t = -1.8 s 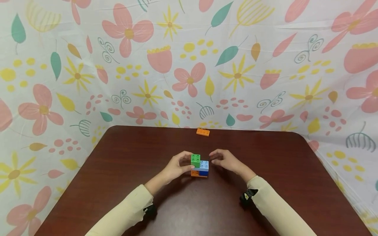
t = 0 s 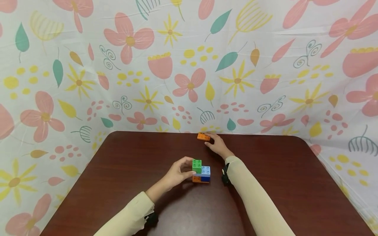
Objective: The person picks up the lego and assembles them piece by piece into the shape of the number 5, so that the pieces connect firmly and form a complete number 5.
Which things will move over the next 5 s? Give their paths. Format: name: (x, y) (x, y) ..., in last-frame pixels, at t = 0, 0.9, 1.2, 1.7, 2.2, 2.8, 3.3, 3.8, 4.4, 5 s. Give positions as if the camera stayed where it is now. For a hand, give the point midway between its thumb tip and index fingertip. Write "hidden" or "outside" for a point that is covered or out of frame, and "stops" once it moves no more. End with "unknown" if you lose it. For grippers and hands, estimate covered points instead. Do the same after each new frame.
flat orange lego plate: (204, 138) (205, 141) (205, 141) (208, 138) (210, 138) (212, 138) (210, 143) (210, 148) (206, 155) (204, 162)
right hand: (211, 138) (213, 143) (213, 143) (215, 140) (217, 139) (219, 139) (217, 145) (217, 150) (214, 158) (211, 164)

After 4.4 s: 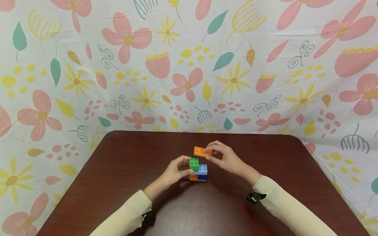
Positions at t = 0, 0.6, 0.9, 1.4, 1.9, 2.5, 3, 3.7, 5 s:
flat orange lego plate: (203, 152) (201, 160) stops
right hand: (211, 156) (208, 162) (207, 163) (205, 164) (206, 166) (206, 166) (203, 166) (203, 165) (210, 172)

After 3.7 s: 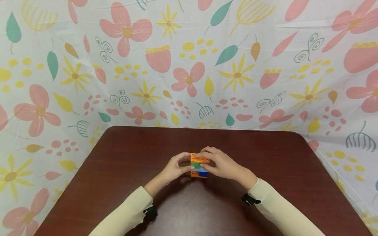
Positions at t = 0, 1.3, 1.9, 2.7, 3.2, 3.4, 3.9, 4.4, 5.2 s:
flat orange lego plate: (200, 158) (200, 158) (200, 157) (202, 148) (203, 142) stops
green, blue and orange lego stack: (199, 169) (199, 169) (200, 168) (202, 161) (202, 158) stops
left hand: (201, 162) (199, 158) (200, 158) (201, 148) (203, 142) (203, 140) (203, 141) (201, 143) (201, 144)
right hand: (204, 163) (212, 169) (212, 169) (215, 161) (217, 159) (217, 158) (218, 158) (216, 157) (215, 158)

